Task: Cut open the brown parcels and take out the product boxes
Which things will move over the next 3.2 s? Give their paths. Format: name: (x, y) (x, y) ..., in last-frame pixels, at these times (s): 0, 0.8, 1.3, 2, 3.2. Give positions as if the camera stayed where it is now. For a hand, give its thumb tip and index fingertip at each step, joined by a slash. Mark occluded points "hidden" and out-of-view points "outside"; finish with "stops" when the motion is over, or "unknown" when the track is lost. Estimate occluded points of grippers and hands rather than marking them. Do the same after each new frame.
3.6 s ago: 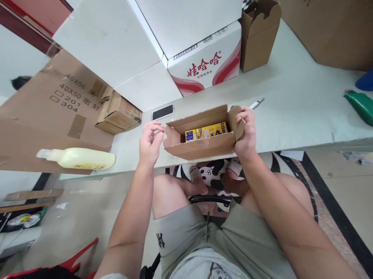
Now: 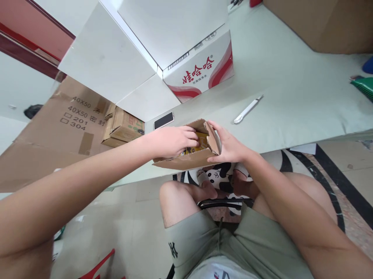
narrow brown cardboard parcel: (189, 149) (188, 150) (187, 149) (192, 146) (205, 122)
yellow product box: (197, 143) (180, 146) (180, 146) (174, 137) hidden
left hand: (184, 146)/(197, 148) (165, 155)/(173, 149) (167, 160)/(170, 152) (163, 150)/(172, 126) unknown
right hand: (206, 163)/(204, 121) (204, 163)/(202, 123) (204, 163)/(202, 124) (206, 160)/(206, 120) (211, 143)/(228, 107)

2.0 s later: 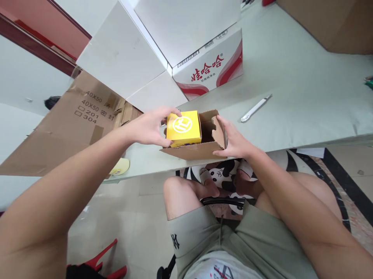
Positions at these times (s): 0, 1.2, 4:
narrow brown cardboard parcel: (198, 141) (212, 118) (206, 120)
yellow product box: (184, 129) hidden (171, 68)
right hand: (211, 155)/(213, 116) (217, 139)/(235, 104) (166, 56)/(171, 63)

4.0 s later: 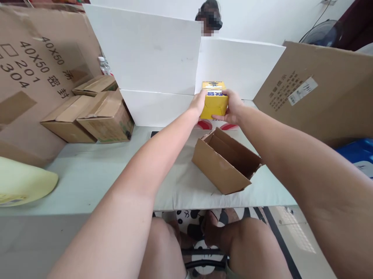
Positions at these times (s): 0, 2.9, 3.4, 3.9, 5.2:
narrow brown cardboard parcel: (226, 160) (265, 145) hidden hidden hidden
left hand: (210, 89)/(217, 95) (204, 168)/(197, 154) (207, 165)/(202, 157) (211, 168)/(208, 163) (147, 160)/(144, 166)
right hand: (219, 92)/(214, 98) (254, 171)/(285, 163) unknown

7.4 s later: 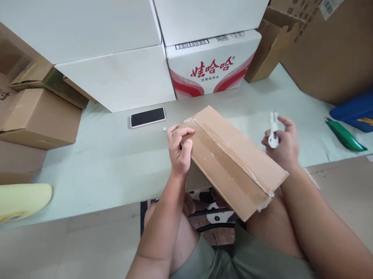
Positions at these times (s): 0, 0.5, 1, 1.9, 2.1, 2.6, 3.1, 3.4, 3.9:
wide taped brown cardboard parcel: (233, 161) hidden (219, 178) (221, 182) (230, 182) hidden hidden hidden hidden
white utility knife: (273, 130) (349, 155) (306, 183) (303, 186) (311, 192) (335, 197) (345, 206) (363, 215) (305, 144)
left hand: (187, 139)/(194, 133) (208, 149)/(216, 137) (213, 157)/(226, 145) (214, 158)/(226, 145) (213, 158)/(225, 145) (213, 158)/(224, 144) (224, 167)/(233, 142) (230, 176)/(237, 156) (201, 180)/(201, 167)
right hand: (274, 134)/(275, 123) outside/(364, 151) (266, 161)/(261, 159) (266, 163)/(262, 167) (271, 168)/(267, 171) (284, 174)/(279, 176) (302, 184)/(301, 184) (317, 184)/(305, 182) (281, 138)/(291, 128)

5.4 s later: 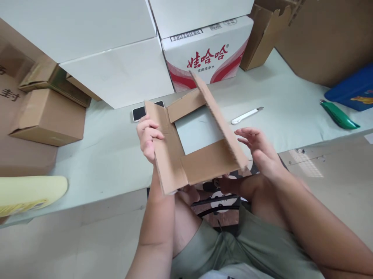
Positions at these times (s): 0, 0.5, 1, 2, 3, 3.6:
wide taped brown cardboard parcel: hidden (192, 135) (195, 134) (213, 129) (216, 123) (224, 126)
right hand: (252, 152)/(239, 132) (230, 142)/(225, 137) (210, 179)/(202, 184) (212, 132)/(221, 137) (182, 122)/(186, 104) (188, 116)/(194, 113)

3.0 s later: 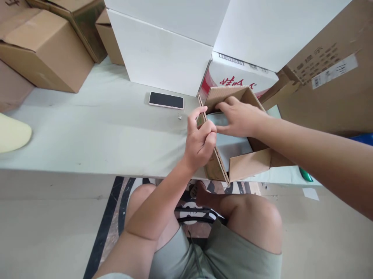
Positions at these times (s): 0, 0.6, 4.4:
wide taped brown cardboard parcel: (239, 138) (245, 144) (252, 137)
white product box with blue stripe: (232, 139) (236, 144) outside
left hand: (211, 134)/(214, 138) (217, 137)/(220, 137) (206, 253)/(215, 244)
right hand: (210, 125)/(215, 111) (220, 122)/(220, 122) (256, 254)/(246, 229)

